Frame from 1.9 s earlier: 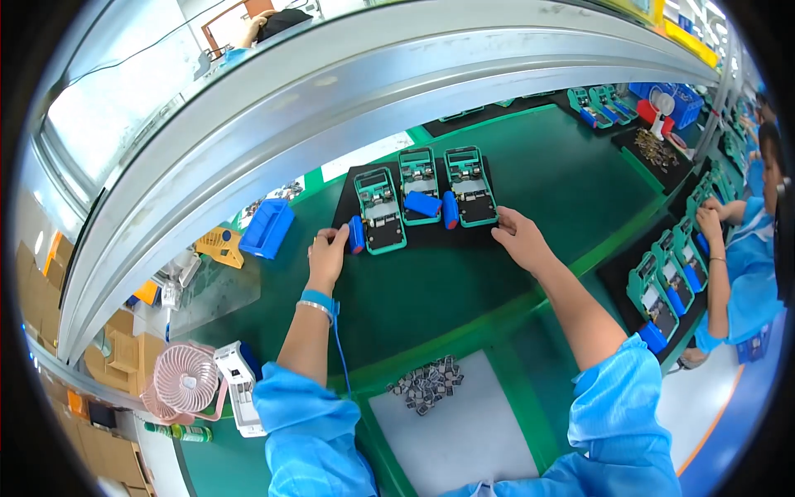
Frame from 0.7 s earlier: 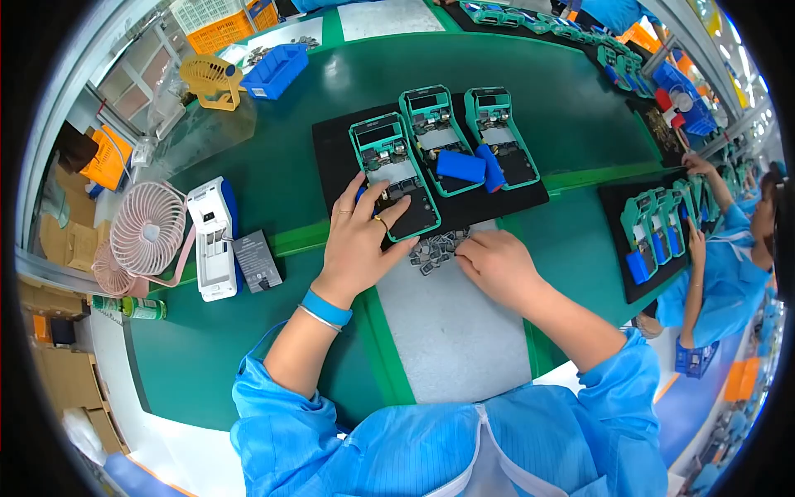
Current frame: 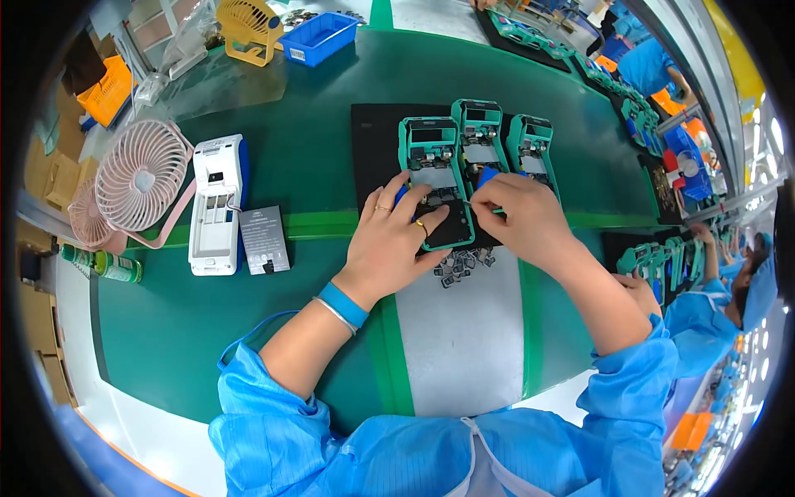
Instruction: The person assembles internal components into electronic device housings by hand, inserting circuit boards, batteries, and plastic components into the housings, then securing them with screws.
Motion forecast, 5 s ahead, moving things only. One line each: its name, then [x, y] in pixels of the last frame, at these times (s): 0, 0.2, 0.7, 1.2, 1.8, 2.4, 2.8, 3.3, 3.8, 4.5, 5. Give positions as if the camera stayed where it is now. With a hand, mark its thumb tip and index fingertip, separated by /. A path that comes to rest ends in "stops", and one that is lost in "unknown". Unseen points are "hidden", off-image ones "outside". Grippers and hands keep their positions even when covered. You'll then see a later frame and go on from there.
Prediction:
blue battery pack: [487, 178] [487, 178] [487, 178] [487, 178] [487, 178] [487, 178] [487, 178] [487, 178] [493, 193] [485, 188] [455, 167]
left hand: [436, 252]/[443, 212] [439, 252]/[445, 212] [441, 253]/[446, 211] [439, 251]/[444, 212] [438, 253]/[443, 215] [438, 254]/[444, 216] [437, 253]/[444, 215] [442, 239]/[448, 185] [499, 210]/[496, 180] [481, 196]/[477, 173] [475, 216]/[479, 184]
right hand: [479, 208]/[483, 205] [465, 186]/[467, 185] [457, 186]/[457, 182] [452, 188]/[450, 183] [456, 185]/[452, 179] [456, 193]/[450, 177] [458, 175]/[459, 171] [486, 271]/[493, 264] [485, 291]/[493, 290] [500, 308]/[496, 298] [505, 210]/[506, 204]

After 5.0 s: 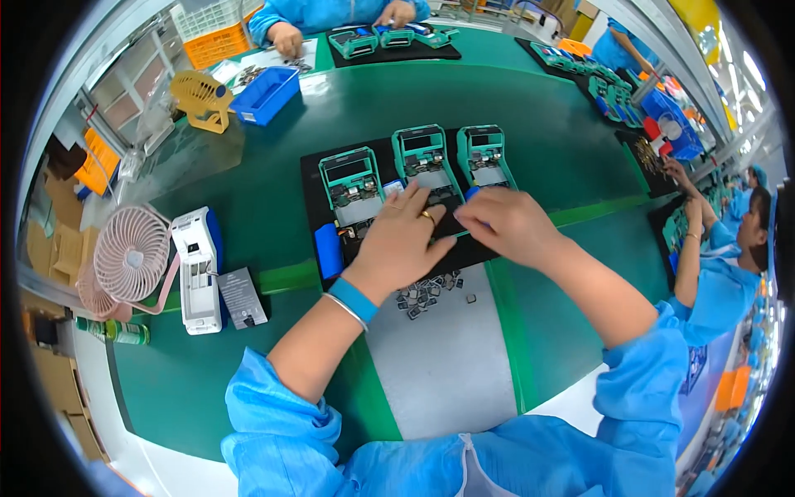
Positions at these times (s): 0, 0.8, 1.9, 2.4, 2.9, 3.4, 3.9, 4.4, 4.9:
left hand: [440, 238]/[437, 206] [444, 244]/[440, 210] [429, 244]/[425, 211] [506, 228]/[502, 188] [497, 227]/[492, 192] [500, 229]/[494, 194] [502, 231]/[495, 194] [502, 231]/[495, 194] [490, 232]/[485, 190]
right hand: [465, 228]/[465, 222] [443, 189]/[444, 182] [480, 297]/[481, 290] [478, 304]/[471, 294] [499, 308]/[491, 301] [513, 300]/[515, 296] [499, 181]/[500, 179] [496, 174]/[495, 169] [507, 182]/[508, 171]

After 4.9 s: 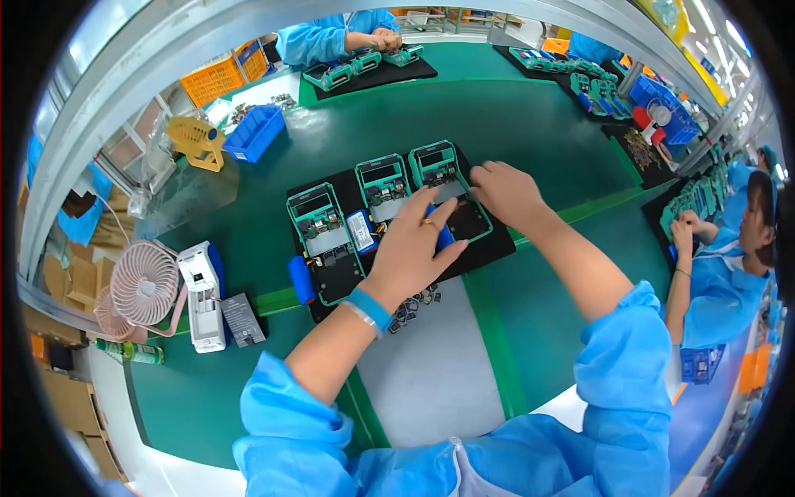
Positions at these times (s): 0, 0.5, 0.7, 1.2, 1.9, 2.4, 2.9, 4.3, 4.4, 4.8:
black tray with three green housings: [397, 230] [401, 227] [398, 227] [411, 236] [386, 217] [379, 213] stops
black tray with three green housings: [369, 70] [369, 70] [369, 70] [369, 70] [369, 70] [369, 70] [369, 70] [234, 166] [231, 175] [214, 185]
blue battery pack: [361, 231] [366, 231] [366, 231] [394, 238] [372, 233] [387, 225] stops
blue battery pack: hidden hidden hidden hidden hidden hidden hidden [256, 177] [256, 187] [255, 199]
blue battery pack: hidden hidden hidden hidden hidden hidden hidden [232, 155] [228, 165] [209, 179]
left hand: [456, 246]/[447, 206] [309, 298]/[291, 279] [310, 277]/[300, 261] [320, 304]/[335, 270] [262, 287]/[276, 281] [251, 240]/[267, 238] [247, 260]/[260, 247] [191, 216]/[186, 208] [187, 231]/[182, 221] [195, 226]/[182, 197]
right hand: [479, 193]/[480, 182] [498, 234]/[501, 210] [502, 232]/[507, 209] [555, 278]/[565, 261] [329, 276]/[321, 254] [240, 218]/[238, 202] [246, 223]/[252, 203] [270, 158]/[294, 137] [269, 165]/[292, 145] [231, 233]/[230, 227]

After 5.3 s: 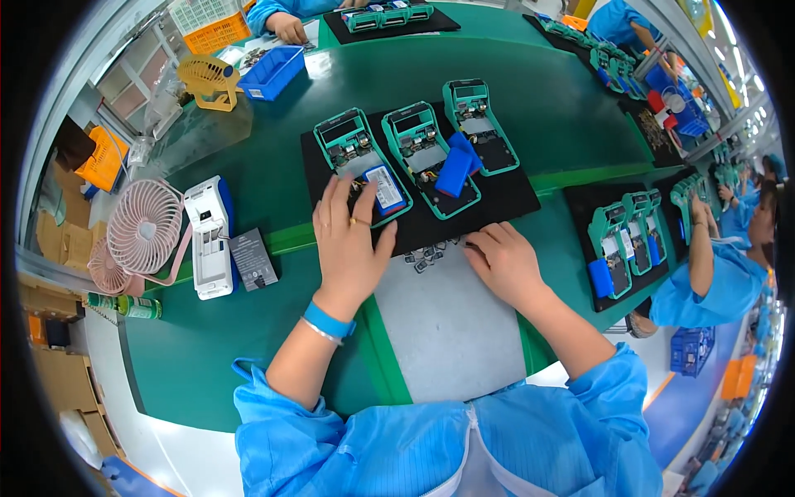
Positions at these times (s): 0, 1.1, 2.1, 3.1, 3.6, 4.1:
blue battery pack: [453, 171] [453, 171] [453, 171] [453, 171] [453, 171] [465, 156]
left hand: [392, 230]/[376, 186] [457, 324]/[452, 259] [405, 219]/[393, 191] [409, 221]/[397, 192] [379, 221]/[372, 192] [479, 177]/[464, 135]
right hand: [471, 256]/[472, 242] [475, 250]/[475, 245] [393, 162]/[395, 159] [386, 151]/[380, 145] [479, 264]/[478, 257] [458, 258]/[468, 253]

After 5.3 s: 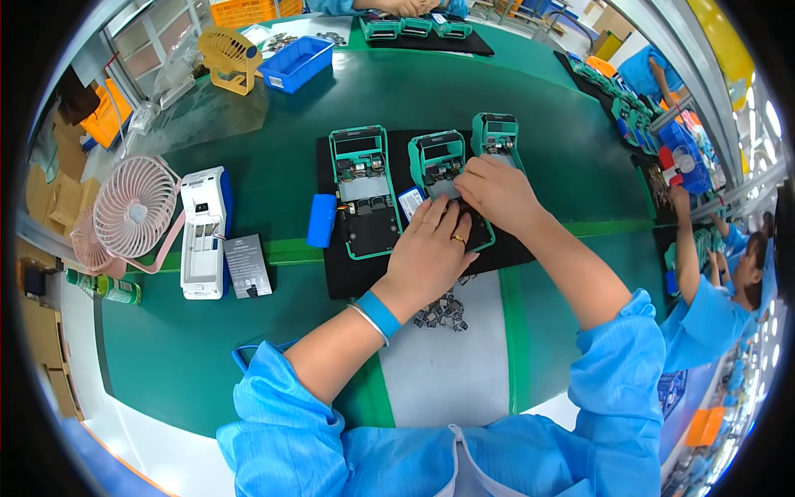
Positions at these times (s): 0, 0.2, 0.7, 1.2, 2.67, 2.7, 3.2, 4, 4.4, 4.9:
left hand: [469, 254]/[465, 217] [470, 255]/[464, 218] [471, 255]/[465, 215] [457, 250]/[455, 211] [515, 228]/[516, 193] [518, 222]/[518, 187] [511, 241]/[517, 209] [512, 243]/[517, 208] [508, 246]/[515, 208] [337, 276]/[318, 262]
right hand: [465, 193]/[466, 190] [465, 194]/[466, 190] [463, 195]/[462, 189] [466, 200]/[474, 193] [480, 334]/[482, 329] [483, 332]/[485, 327] [515, 194]/[516, 192] [510, 186]/[512, 181] [510, 182]/[511, 175] [536, 239]/[535, 228]

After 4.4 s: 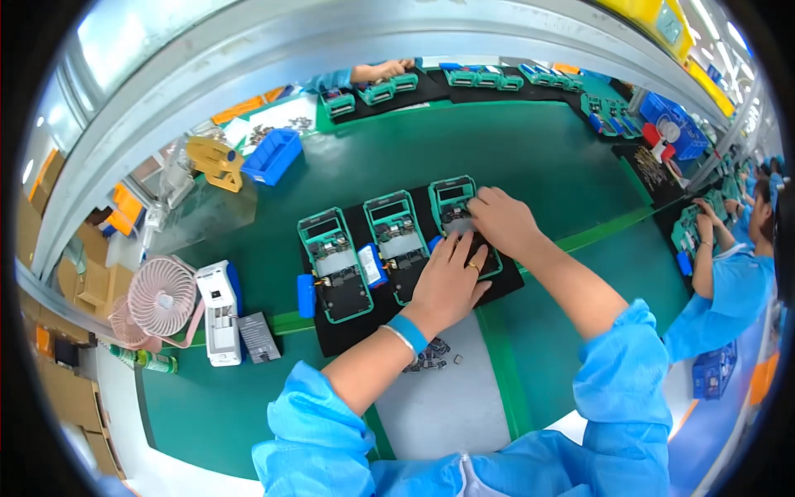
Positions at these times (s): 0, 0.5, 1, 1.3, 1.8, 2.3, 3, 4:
black tray with three green housings: [410, 262] [406, 257] [414, 258] [417, 270] [389, 255] [407, 251] stops
black tray with three green housings: [379, 96] [379, 96] [379, 96] [379, 96] [379, 96] [379, 96] [379, 96] [264, 156]
blue battery pack: [306, 296] [309, 295] [313, 280] [317, 275] [300, 280] [326, 269] [320, 274] [320, 274]
blue battery pack: [371, 265] [375, 265] [379, 261] [389, 260] [351, 257] [375, 258] [383, 252] [383, 252]
left hand: [485, 282]/[484, 246] [334, 334]/[319, 324] [335, 303]/[333, 313] [346, 325]/[346, 321] [330, 327]/[354, 312] [295, 342]/[314, 328] [252, 334]/[270, 332] [225, 159]/[225, 160]
right hand: [481, 220]/[481, 213] [522, 267]/[521, 255] [519, 263]/[520, 245] [555, 284]/[557, 271] [356, 304]/[353, 286] [353, 292]/[350, 282] [272, 243]/[266, 223] [280, 187]/[295, 165]

